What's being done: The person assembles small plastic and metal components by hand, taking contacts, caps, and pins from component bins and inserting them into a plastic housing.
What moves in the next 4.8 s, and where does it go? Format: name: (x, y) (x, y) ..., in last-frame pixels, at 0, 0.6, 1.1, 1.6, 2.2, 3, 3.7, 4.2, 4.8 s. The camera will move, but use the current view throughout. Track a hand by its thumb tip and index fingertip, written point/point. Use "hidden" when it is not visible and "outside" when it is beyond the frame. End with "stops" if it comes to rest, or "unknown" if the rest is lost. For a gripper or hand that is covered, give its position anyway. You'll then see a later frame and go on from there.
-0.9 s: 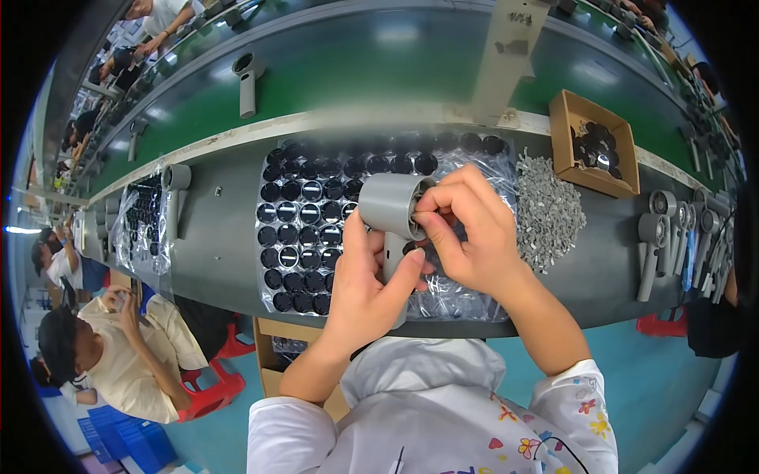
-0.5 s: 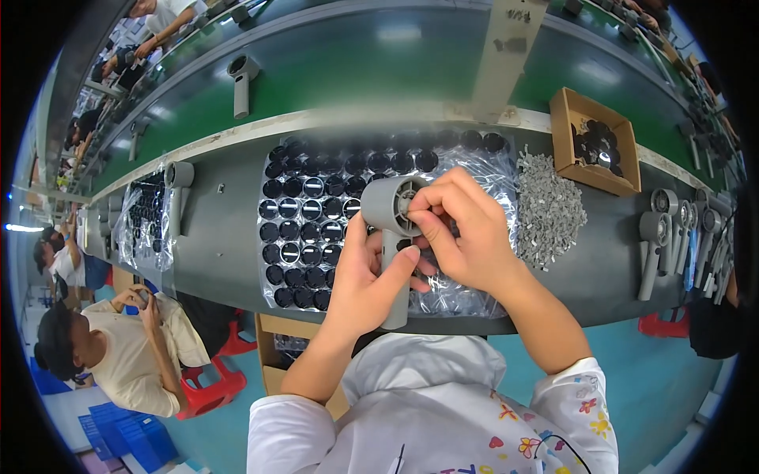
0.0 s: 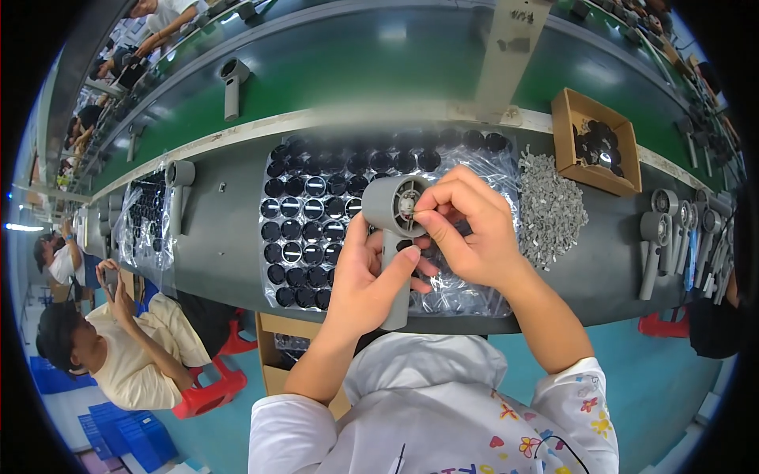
grey handheld fan housing: (396, 232) (398, 231) (392, 235) (381, 234) (345, 236) (341, 241) (394, 240) (402, 242) (396, 236)
round black cap: hidden hidden hidden hidden (406, 277) (441, 205) (436, 187) (412, 189) (405, 203)
left hand: (414, 249)/(398, 208) (416, 247)/(398, 206) (412, 248)/(388, 205) (396, 244)/(379, 208) (340, 239)/(352, 215) (342, 244)/(342, 215) (406, 245)/(390, 207) (417, 244)/(404, 209) (416, 240)/(395, 204)
right hand: (423, 216)/(425, 209) (426, 213)/(427, 207) (422, 227)/(421, 219) (421, 243)/(399, 227) (422, 298)/(425, 289) (463, 180)/(435, 189) (451, 192)/(436, 160) (437, 206)/(421, 181) (427, 222)/(410, 204)

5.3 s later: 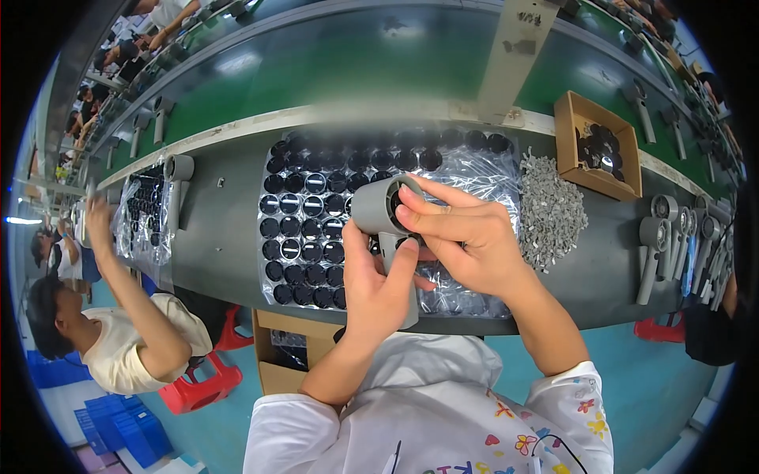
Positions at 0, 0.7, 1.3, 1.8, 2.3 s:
grey handheld fan housing: (393, 235) (403, 241) (412, 239) (407, 261) (431, 266)
round black cap: (401, 206) (419, 244) (422, 248) (418, 249) (456, 257)
left hand: (413, 240)/(393, 208) (412, 250)/(384, 194) (410, 253)/(373, 187) (362, 225)/(392, 200) (394, 232)/(423, 197)
right hand: (428, 225)/(402, 210) (433, 241)/(411, 185) (422, 268)/(413, 195) (496, 244)/(501, 208) (570, 304)/(538, 326)

